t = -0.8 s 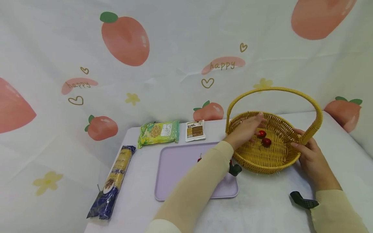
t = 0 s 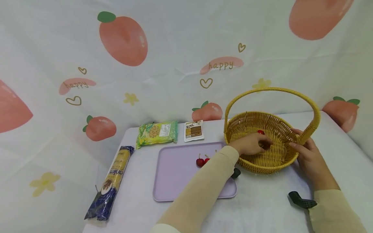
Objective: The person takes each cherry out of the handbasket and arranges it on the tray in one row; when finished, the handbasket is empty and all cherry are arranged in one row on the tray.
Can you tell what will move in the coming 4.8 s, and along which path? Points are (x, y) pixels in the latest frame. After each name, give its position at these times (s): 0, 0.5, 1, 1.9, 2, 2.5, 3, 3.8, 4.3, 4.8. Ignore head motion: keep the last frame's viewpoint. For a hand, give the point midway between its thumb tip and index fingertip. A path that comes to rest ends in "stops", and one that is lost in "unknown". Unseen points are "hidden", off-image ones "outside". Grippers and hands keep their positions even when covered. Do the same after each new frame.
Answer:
red cherry: (265, 144) (264, 142) (256, 143) (240, 144) (235, 147) (210, 152) (191, 156) (191, 162) stops
left hand: (269, 149) (269, 146) (270, 138) (243, 144) (238, 147) (213, 153) (193, 158) (193, 163) (193, 162) (191, 158)

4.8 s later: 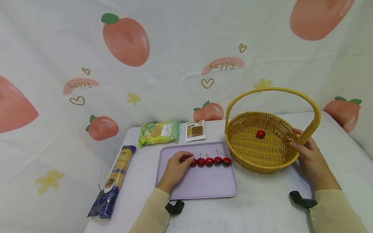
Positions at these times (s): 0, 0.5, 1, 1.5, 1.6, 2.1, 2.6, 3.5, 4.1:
left hand: (192, 158) (192, 159) (190, 156) (184, 146) (187, 145) (218, 135) (243, 118) (260, 116) (268, 133)

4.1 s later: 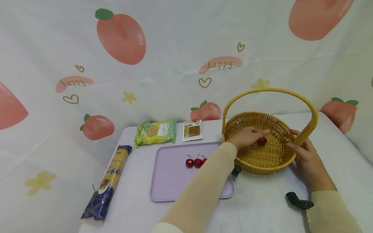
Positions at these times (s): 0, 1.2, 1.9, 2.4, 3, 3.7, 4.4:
red cherry: (262, 140) (257, 136) (259, 134) (248, 138) (215, 145) (181, 155) (181, 162)
left hand: (266, 134) (264, 140) (266, 136) (254, 140) (218, 145) (181, 156) (181, 163)

